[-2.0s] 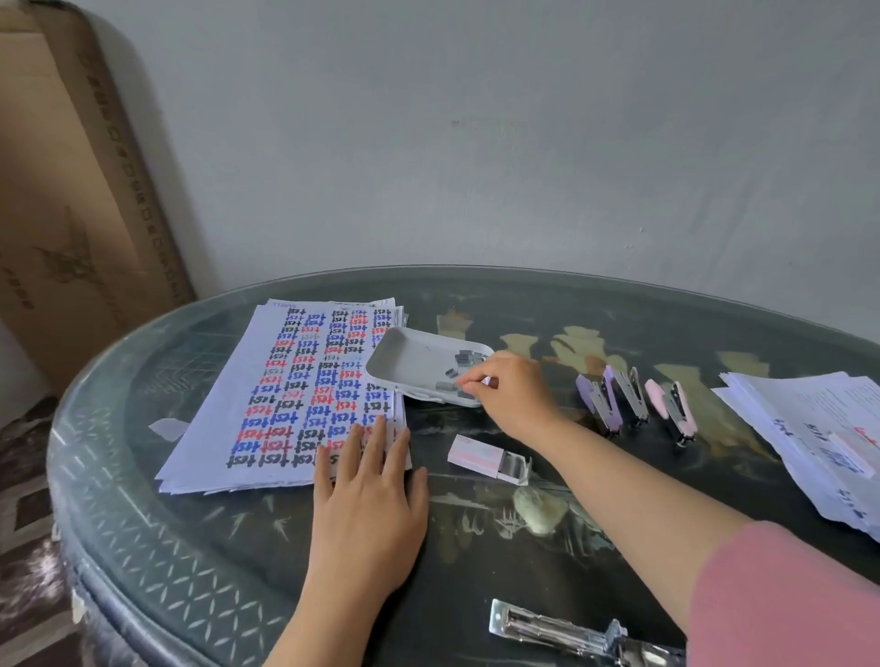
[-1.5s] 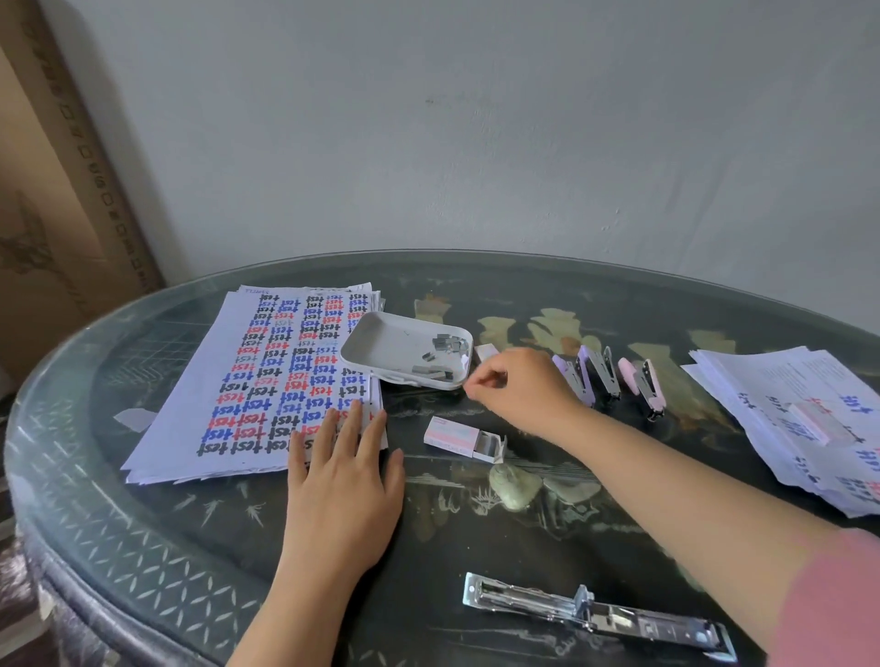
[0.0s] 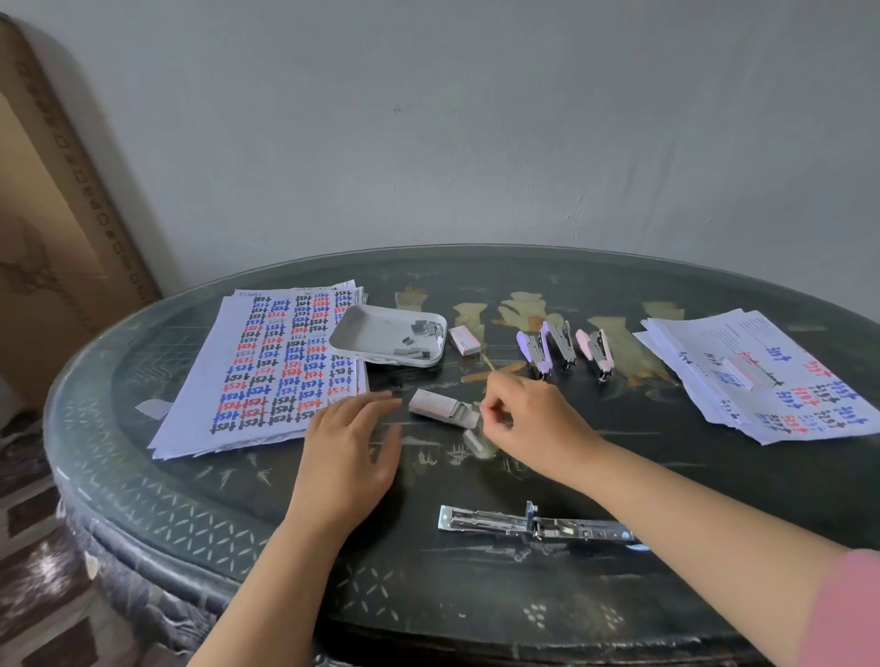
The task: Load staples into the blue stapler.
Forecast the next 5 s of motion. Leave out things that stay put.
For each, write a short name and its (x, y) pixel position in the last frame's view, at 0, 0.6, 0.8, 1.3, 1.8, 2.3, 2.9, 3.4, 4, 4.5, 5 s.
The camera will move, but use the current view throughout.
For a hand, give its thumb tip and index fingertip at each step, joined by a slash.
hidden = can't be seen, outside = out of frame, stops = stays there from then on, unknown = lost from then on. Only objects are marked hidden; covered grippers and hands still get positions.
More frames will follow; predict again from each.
blue stapler: (539, 527) (528, 530) (488, 524) (484, 520) (493, 523) (494, 526) (502, 525) (538, 529) (493, 516) (495, 536) (505, 542)
long strip of staples: (488, 364) (500, 495) (491, 523) (482, 519) hidden hidden hidden hidden hidden hidden hidden
left hand: (401, 429)/(401, 408) (471, 540)/(463, 511) (471, 542)/(463, 513) (470, 537)/(462, 515) (468, 536)/(460, 515) (472, 541)/(461, 513) (467, 535)/(458, 513) (468, 537)/(462, 515) (470, 539)/(461, 519) (484, 596)/(467, 513) (489, 584)/(474, 505)
right hand: (493, 413)/(496, 418) (495, 513)/(494, 497) (501, 532)/(494, 523) (498, 525)/(496, 520) (499, 543)/(488, 519) (493, 537)/(464, 518) (521, 528)/(519, 519) (573, 559)/(567, 515) (497, 533)/(485, 516) (487, 563)/(483, 504) (494, 560)/(495, 526)

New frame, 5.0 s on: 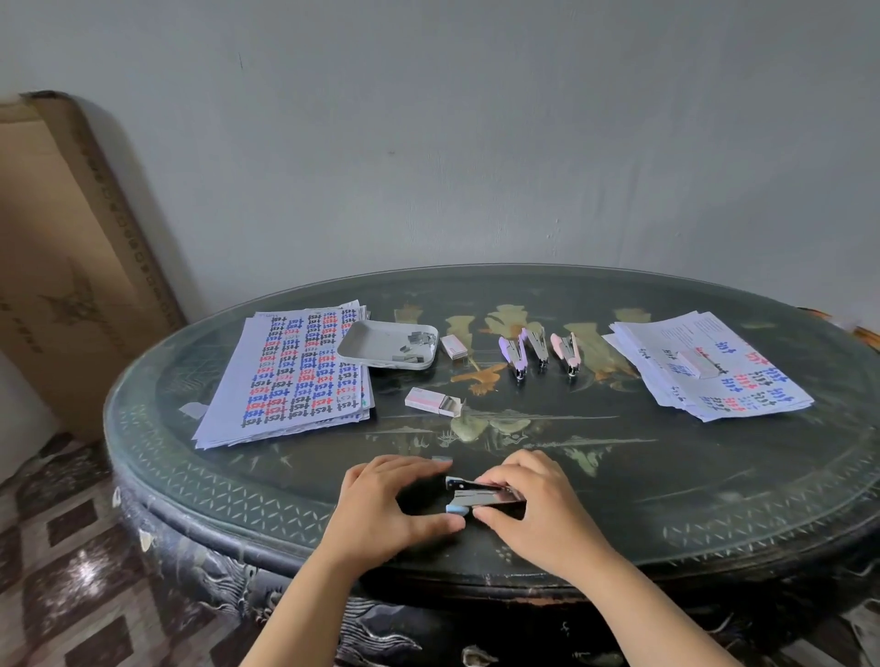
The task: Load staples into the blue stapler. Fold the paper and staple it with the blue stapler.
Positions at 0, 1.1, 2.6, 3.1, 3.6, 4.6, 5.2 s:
blue stapler: (478, 495) (589, 456) stops
sheet of paper with colored writing: (290, 374) (290, 374) (267, 374) (466, 469) (469, 469) (470, 479) (479, 481)
left hand: (464, 524)/(455, 470) (255, 410)/(246, 388) (247, 454)/(235, 404) (396, 542)/(381, 493) (412, 496)/(377, 516) (419, 536)/(403, 523) (405, 469)/(380, 491)
right hand: (472, 513)/(474, 489) (327, 420)/(325, 384) (353, 376)/(337, 388) (564, 540)/(548, 511) (540, 475)/(565, 493) (546, 514)/(536, 495) (550, 482)/(568, 499)

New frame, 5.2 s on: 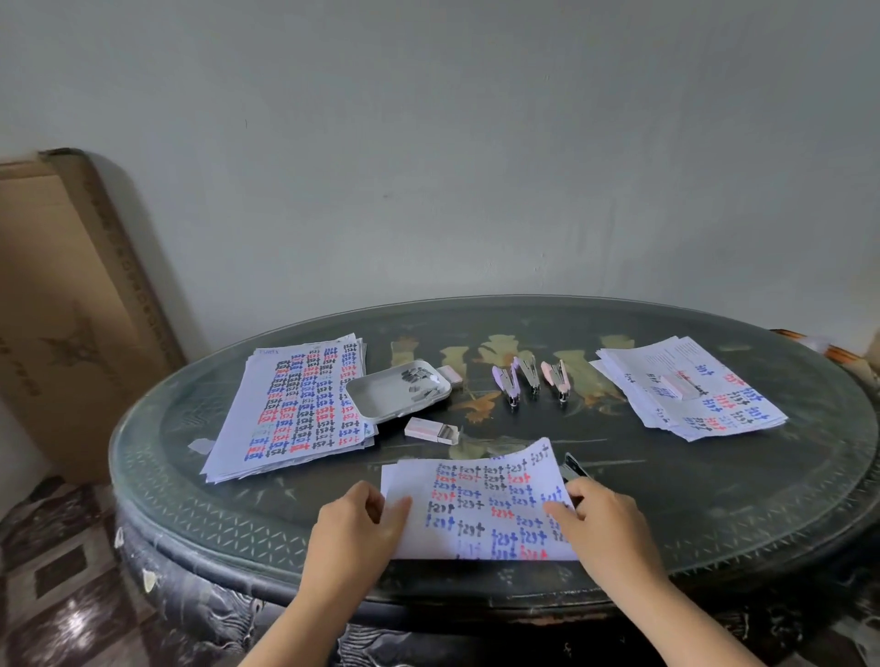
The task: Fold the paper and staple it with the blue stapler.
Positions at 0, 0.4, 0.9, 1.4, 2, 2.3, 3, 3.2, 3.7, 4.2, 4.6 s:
blue stapler: (575, 468) (575, 468) (575, 468) (575, 468) (575, 468) (575, 468) (575, 468) (575, 468) (582, 470) (519, 404) (490, 471)
sheet of paper with colored writing: (478, 506) (465, 511) (466, 513) (473, 506) (467, 520) (467, 521) (478, 519) (482, 509) (464, 539) (515, 587) (536, 597)
left hand: (407, 496)/(384, 518) (396, 532)/(411, 485) (461, 544)/(453, 540) (454, 548)/(445, 535) (414, 564)/(391, 489) (391, 560)/(375, 496) (400, 545)/(376, 527) (405, 531)/(358, 496) (384, 489)/(386, 513) (441, 506)/(425, 535) (457, 507)/(456, 514)
right hand: (546, 503)/(564, 519) (523, 495)/(528, 461) (549, 548)/(558, 520) (456, 580)/(479, 534) unknown

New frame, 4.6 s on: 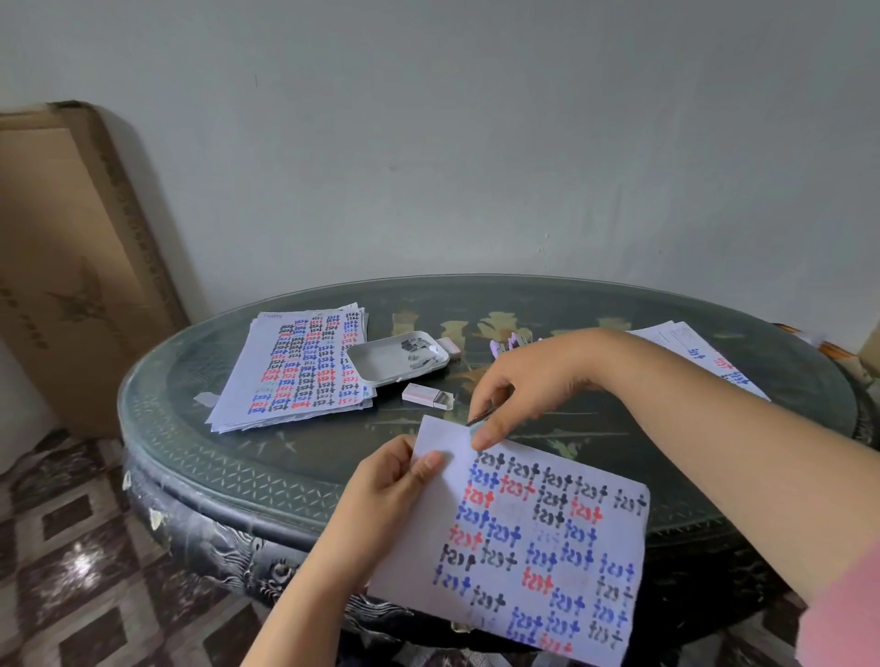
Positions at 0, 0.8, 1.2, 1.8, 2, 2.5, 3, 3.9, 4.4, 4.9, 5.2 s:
blue stapler: (480, 424) (441, 436) (479, 440) (509, 456) (504, 450) (565, 448) (575, 444) (559, 428) (567, 428) (591, 479) hidden
sheet of paper with colored writing: (516, 539) (518, 546) (500, 548) (485, 544) (485, 544) (457, 521) (468, 519) (455, 497) (441, 496) (472, 463) (572, 414)
left hand: (447, 455)/(447, 465) (443, 467)/(426, 477) (426, 463)/(405, 475) (401, 471)/(392, 479) (398, 472)/(391, 482) (374, 447)/(360, 465) (376, 459)/(367, 467) (369, 437)/(377, 444) (369, 434)/(382, 442) (431, 371)/(437, 370) (544, 314)/(539, 310)
right hand: (463, 448)/(472, 448) (438, 464)/(468, 436) (469, 472)/(491, 458) (498, 486)/(519, 466) (488, 484)/(507, 461) (555, 484)/(574, 466) (561, 473)/(580, 449) (552, 437)/(533, 440) (551, 431)/(564, 445) (574, 376)/(543, 401) (636, 400)/(632, 409)

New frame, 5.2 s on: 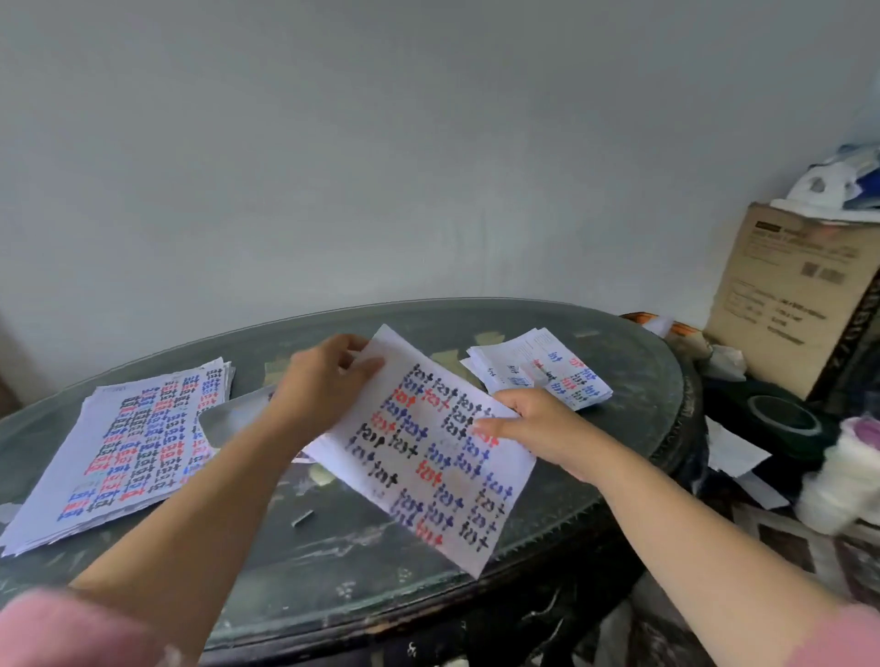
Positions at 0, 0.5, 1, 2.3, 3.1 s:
blue stapler: hidden hidden hidden (401, 480) (345, 391)
sheet of paper with colored writing: (424, 447) (606, 375) (566, 372) (542, 374) (542, 374)
left hand: (372, 353)/(372, 348) (533, 390)/(512, 362) (533, 360)/(511, 345) (269, 470)/(256, 444) (268, 488)/(263, 482)
right hand: (470, 425)/(471, 433) (636, 366)/(636, 367) (596, 353)/(602, 346) (387, 499)/(405, 490) (340, 401)/(357, 405)

